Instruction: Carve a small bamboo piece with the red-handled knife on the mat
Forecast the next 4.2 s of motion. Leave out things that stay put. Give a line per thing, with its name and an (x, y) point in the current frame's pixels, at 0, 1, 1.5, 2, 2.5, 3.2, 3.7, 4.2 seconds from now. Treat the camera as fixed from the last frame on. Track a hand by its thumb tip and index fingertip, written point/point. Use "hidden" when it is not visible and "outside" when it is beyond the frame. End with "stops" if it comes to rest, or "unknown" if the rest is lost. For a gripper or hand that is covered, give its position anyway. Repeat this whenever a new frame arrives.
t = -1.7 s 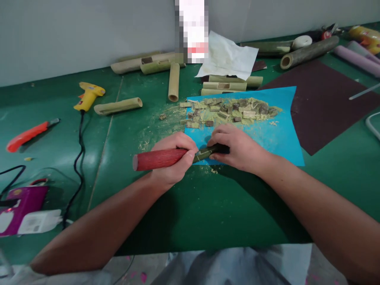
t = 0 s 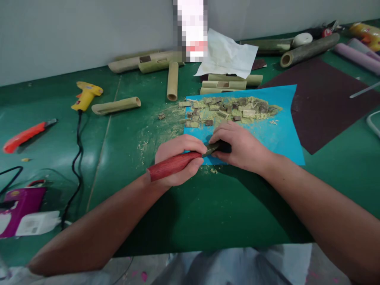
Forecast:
red-handled carving knife: (178, 164) (178, 158) (177, 155) (179, 156) (165, 152) (156, 151) (161, 151) (162, 155)
left hand: (204, 159)/(209, 157) (206, 151)/(205, 153) (205, 152)/(206, 150) (206, 150)/(207, 152) (197, 145)/(195, 152) (185, 142)/(185, 151) (185, 142)/(192, 148) (189, 143)/(192, 148)
right hand: (215, 153)/(211, 148) (212, 153)/(210, 149) (212, 152)/(209, 148) (212, 152)/(207, 148) (209, 152)/(204, 148) (208, 152)/(203, 148) (210, 152)/(206, 149) (212, 153)/(209, 149)

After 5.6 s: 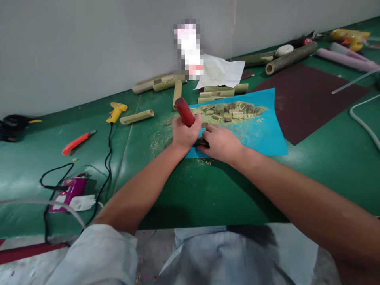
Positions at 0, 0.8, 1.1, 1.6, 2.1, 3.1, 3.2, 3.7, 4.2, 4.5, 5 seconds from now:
red-handled carving knife: (188, 116) (181, 118) (182, 118) (182, 118) (182, 119) (179, 118) (178, 118) (183, 119) (177, 118) (180, 118) (180, 120)
right hand: (200, 146)/(203, 141) (200, 148)/(202, 142) (199, 148)/(202, 142) (199, 148)/(203, 143) (200, 148)/(202, 142) (199, 148)/(202, 142) (199, 148)/(202, 143) (200, 148)/(202, 143) (201, 148)/(205, 146) (204, 149)/(205, 147) (202, 149)/(204, 149)

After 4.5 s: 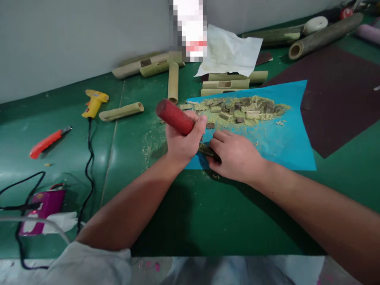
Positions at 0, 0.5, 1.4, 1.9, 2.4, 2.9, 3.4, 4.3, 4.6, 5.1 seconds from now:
red-handled carving knife: (180, 122) (181, 125) (179, 127) (189, 126) (183, 129) (187, 125) (177, 126) (175, 127) (175, 128) (179, 130)
left hand: (208, 115)/(200, 133) (207, 119)/(199, 135) (208, 121)/(201, 137) (207, 123)/(195, 140) (206, 121)/(200, 137) (208, 122)/(197, 137) (200, 120)/(194, 138) (197, 121)/(196, 136) (198, 120)/(195, 136) (205, 121)/(195, 140)

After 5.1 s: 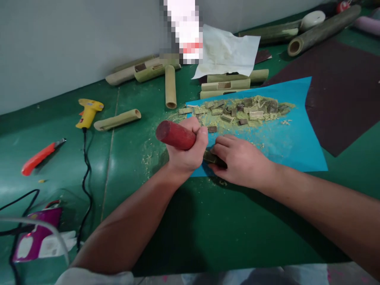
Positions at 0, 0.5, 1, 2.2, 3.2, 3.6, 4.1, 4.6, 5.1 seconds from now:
red-handled carving knife: (181, 138) (173, 133) (182, 133) (189, 127) (181, 132) (179, 130) (183, 128) (176, 127) (181, 128)
left hand: (209, 126)/(199, 146) (201, 118)/(197, 139) (208, 124)/(201, 144) (208, 121)/(197, 143) (208, 123)/(201, 143) (207, 115)/(201, 137) (212, 119)/(203, 141) (207, 115)/(198, 140) (211, 116)/(202, 139)

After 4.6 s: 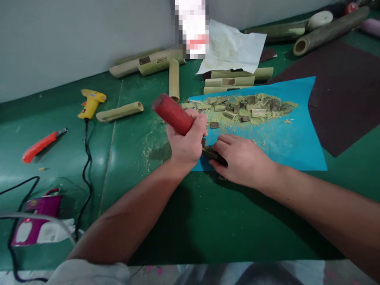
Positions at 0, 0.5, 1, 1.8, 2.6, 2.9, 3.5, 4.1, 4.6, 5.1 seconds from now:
red-handled carving knife: (179, 119) (184, 121) (189, 124) (187, 119) (189, 118) (189, 114) (194, 118) (191, 119) (181, 120) (196, 121)
left hand: (211, 109)/(200, 134) (214, 110)/(204, 133) (216, 121)/(204, 141) (217, 111)/(203, 133) (217, 115)/(206, 133) (211, 120)/(201, 138) (217, 119)/(207, 136) (220, 113)/(208, 133) (213, 113)/(202, 138) (220, 120)/(206, 137)

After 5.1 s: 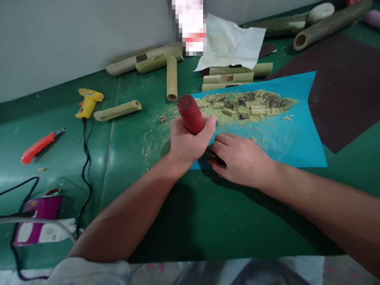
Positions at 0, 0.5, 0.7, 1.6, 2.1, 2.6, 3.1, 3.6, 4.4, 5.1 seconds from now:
red-handled carving knife: (194, 119) (182, 116) (181, 116) (182, 112) (185, 113) (178, 119) (183, 122) (181, 123) (185, 118) (175, 111)
small dark green bamboo piece: (210, 154) (207, 151) (207, 151) (206, 151) (208, 150) (208, 150) (209, 150) (209, 149) (210, 148) (207, 146)
left hand: (219, 117)/(204, 135) (213, 107)/(201, 128) (211, 106)/(201, 128) (206, 114)/(196, 132) (216, 108)/(203, 126) (210, 105)/(200, 129) (212, 112)/(203, 132) (214, 110)/(202, 132) (214, 110)/(202, 131) (205, 102)/(195, 127)

